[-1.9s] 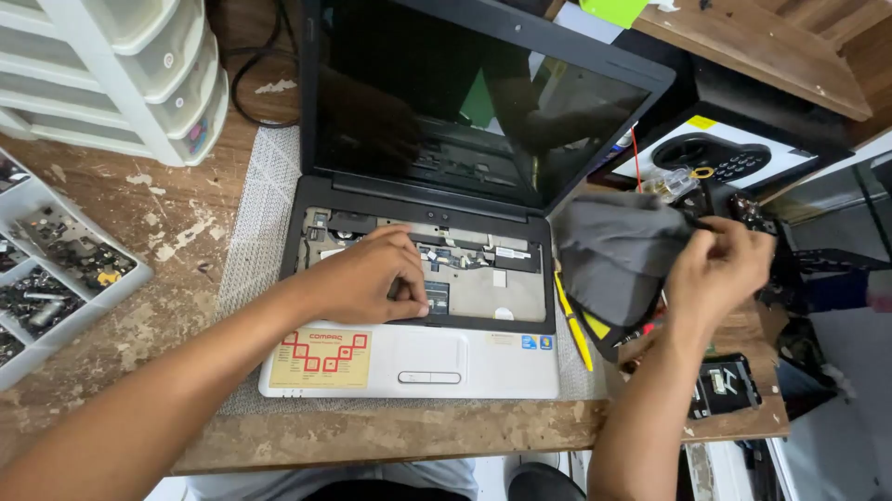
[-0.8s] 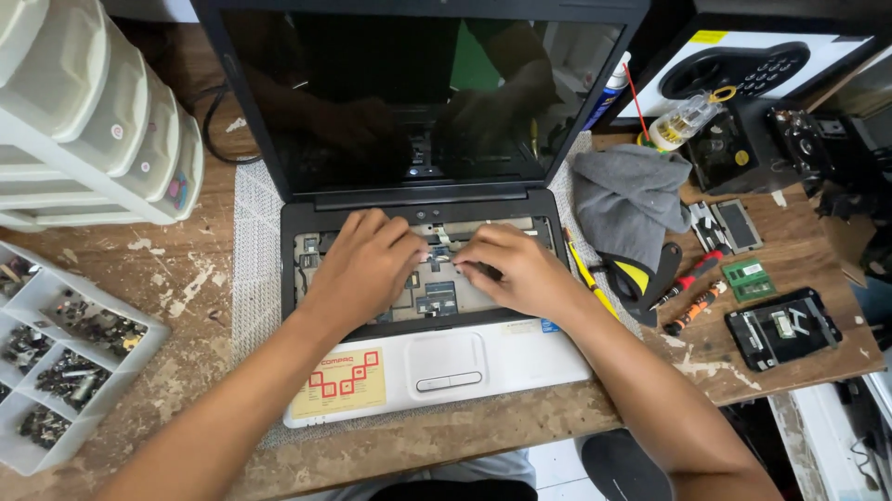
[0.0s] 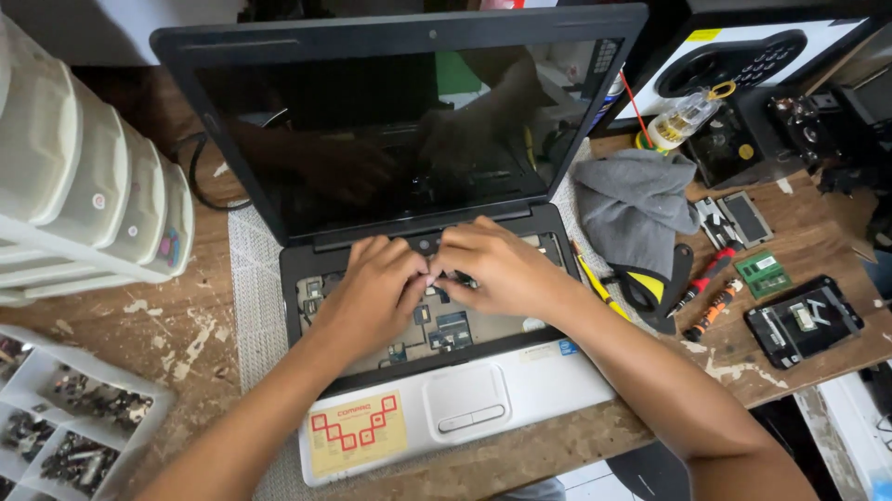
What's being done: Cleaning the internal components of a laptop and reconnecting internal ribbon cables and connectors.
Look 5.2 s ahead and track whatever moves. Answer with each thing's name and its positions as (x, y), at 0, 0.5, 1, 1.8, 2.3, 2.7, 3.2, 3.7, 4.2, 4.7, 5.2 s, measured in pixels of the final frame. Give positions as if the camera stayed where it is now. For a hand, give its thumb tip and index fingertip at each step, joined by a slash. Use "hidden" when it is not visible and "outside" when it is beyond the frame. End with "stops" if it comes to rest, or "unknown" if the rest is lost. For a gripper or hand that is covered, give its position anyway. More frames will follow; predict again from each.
left hand: (427, 281)/(420, 286) (415, 267)/(423, 269) (417, 273)/(425, 274) (417, 275)/(425, 274) (419, 277)/(423, 274) (421, 286)/(424, 271) (418, 280)/(422, 276) (420, 276)/(420, 275) (421, 276)/(421, 276) (420, 279)/(423, 275) (429, 289)/(430, 273)

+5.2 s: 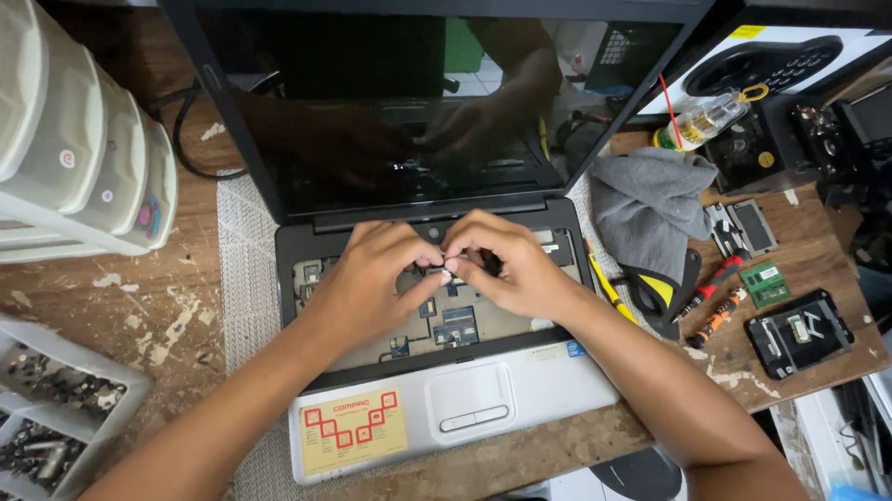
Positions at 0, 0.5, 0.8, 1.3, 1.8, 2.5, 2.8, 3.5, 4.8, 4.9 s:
small white ribbon cable: (442, 270) (449, 278) (449, 277) (448, 273) (448, 269) (445, 272) (445, 275) (446, 281) (476, 267) (474, 268)
left hand: (438, 281)/(440, 265) (437, 281)/(441, 279) (440, 285)/(446, 280) (439, 282)/(445, 270) (432, 280)/(437, 273) (433, 281)/(439, 273) (435, 286)/(438, 278) (437, 285)/(443, 282) (476, 271)/(475, 263) (472, 270)/(473, 259)
right hand: (448, 257)/(447, 260) (448, 265)/(448, 267) (451, 270)/(453, 270) (453, 269)/(461, 266) (453, 263)/(459, 261) (453, 270)/(451, 272) (450, 273)/(450, 275) (449, 273)/(450, 272) (580, 267)/(592, 265) (591, 260)/(597, 257)

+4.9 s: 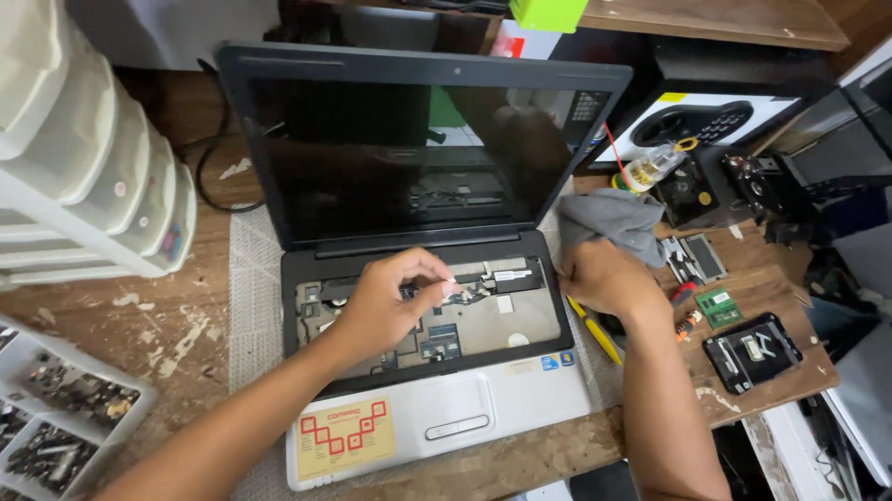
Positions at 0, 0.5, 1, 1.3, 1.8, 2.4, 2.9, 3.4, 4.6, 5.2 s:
yellow toothbrush: (584, 319) (587, 315) (548, 306) (510, 297) (487, 299) (484, 303) (483, 313) (482, 319) (488, 312) (491, 315)
left hand: (453, 289)/(454, 280) (439, 285)/(447, 268) (438, 292)/(440, 264) (440, 297)/(436, 264) (439, 300)/(436, 261) (442, 290)/(438, 258) (445, 289)/(436, 260) (444, 290)/(431, 259) (445, 298)/(427, 264) (445, 294)/(425, 267)
right hand: (561, 286)/(567, 284) (558, 278)/(563, 265) (514, 260)/(485, 234) (472, 296)/(463, 279) (455, 291)/(456, 293) (474, 275)/(470, 279) (463, 282)/(452, 286) stops

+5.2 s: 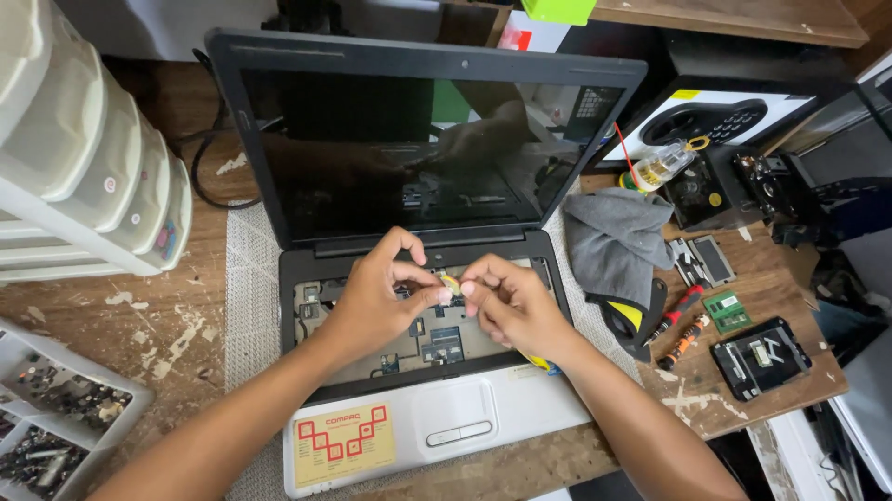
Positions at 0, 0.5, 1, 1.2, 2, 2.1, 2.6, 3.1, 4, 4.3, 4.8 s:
yellow toothbrush: (495, 321) (495, 321) (497, 320) (494, 321) (489, 324) (488, 324) (497, 311) (488, 321) (508, 305) (495, 311) (487, 326)
right hand: (465, 285)/(458, 289) (468, 280)/(462, 286) (471, 279)/(464, 284) (470, 281)/(463, 287) (465, 285)/(460, 292) (463, 287)/(458, 294) (475, 273)/(470, 279) (463, 290)/(458, 294) (482, 280)/(483, 282) (467, 287)/(469, 290) (465, 287)/(460, 297)

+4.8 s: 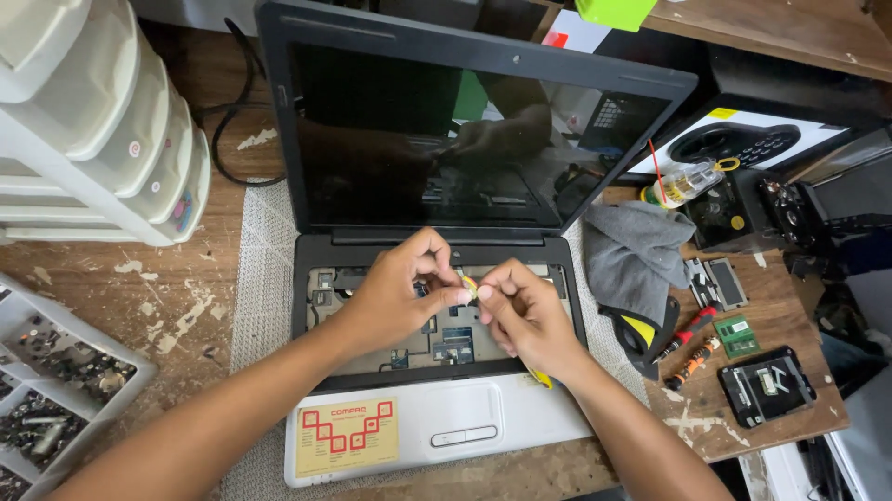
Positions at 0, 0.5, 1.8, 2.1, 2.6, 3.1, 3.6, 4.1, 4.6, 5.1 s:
right hand: (485, 289)/(479, 298) (486, 290)/(480, 294) (485, 287)/(480, 302) (478, 292)/(477, 300) (484, 290)/(478, 297) (473, 295)/(470, 299) (484, 287)/(478, 297) (484, 290)/(478, 296) (497, 277)/(490, 282) (485, 285)/(479, 293)

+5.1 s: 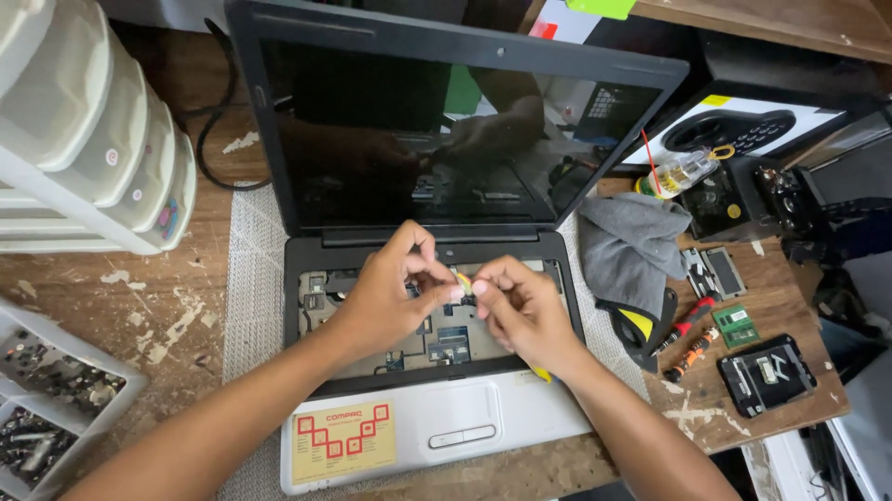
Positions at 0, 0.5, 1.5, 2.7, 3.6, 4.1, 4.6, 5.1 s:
yellow toothbrush: (505, 327) (511, 320) (497, 319) (507, 313) (510, 304) (514, 317) stops
right hand: (478, 284)/(473, 292) (490, 279)/(486, 286) (472, 291)/(476, 295) (478, 291)/(478, 293) (487, 279)/(487, 282) (490, 279)/(488, 275) (469, 295)/(476, 270) (470, 296)/(477, 269)

